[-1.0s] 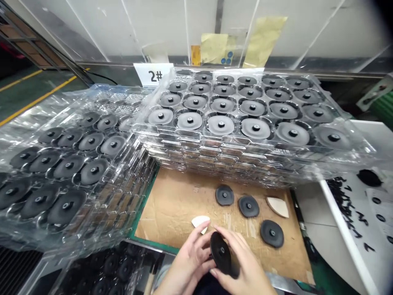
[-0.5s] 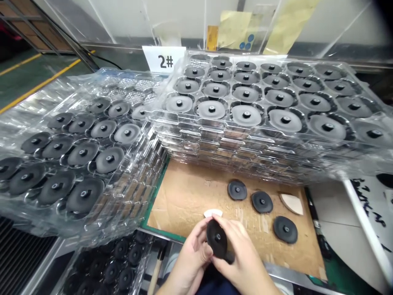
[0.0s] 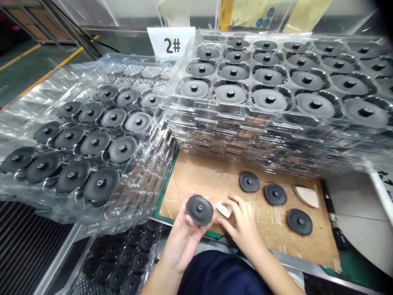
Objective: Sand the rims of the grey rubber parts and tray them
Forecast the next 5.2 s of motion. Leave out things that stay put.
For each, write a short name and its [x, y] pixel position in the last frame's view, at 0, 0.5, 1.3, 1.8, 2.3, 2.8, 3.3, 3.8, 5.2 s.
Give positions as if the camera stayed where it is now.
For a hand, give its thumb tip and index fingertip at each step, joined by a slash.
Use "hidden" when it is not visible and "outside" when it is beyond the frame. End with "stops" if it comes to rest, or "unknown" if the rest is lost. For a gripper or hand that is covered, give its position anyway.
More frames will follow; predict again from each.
dark grey oval rubber part: [200, 210] [205, 207] [227, 217] [235, 221] [225, 206] [241, 221] [255, 223] [260, 227] [240, 206]
white wedge-shaped sanding sponge: [223, 209] [236, 207] [243, 223] [245, 217] [264, 226] [259, 213] [265, 237] [293, 228] [265, 228]
left hand: [188, 214]/[194, 194] [197, 217]/[197, 192] [229, 239]/[212, 199] [240, 243]/[220, 200] [222, 217]/[213, 190] [244, 221]/[233, 194] [262, 242]/[249, 205] [256, 237]/[248, 200] [237, 203]/[227, 185]
right hand: [221, 214]/[223, 205] [233, 211]/[228, 201] [242, 234]/[233, 224] [255, 226]/[241, 211] [268, 227]/[253, 222] [273, 221]/[259, 205] [260, 235]/[247, 235] [290, 225]/[285, 217] [264, 221]/[255, 215]

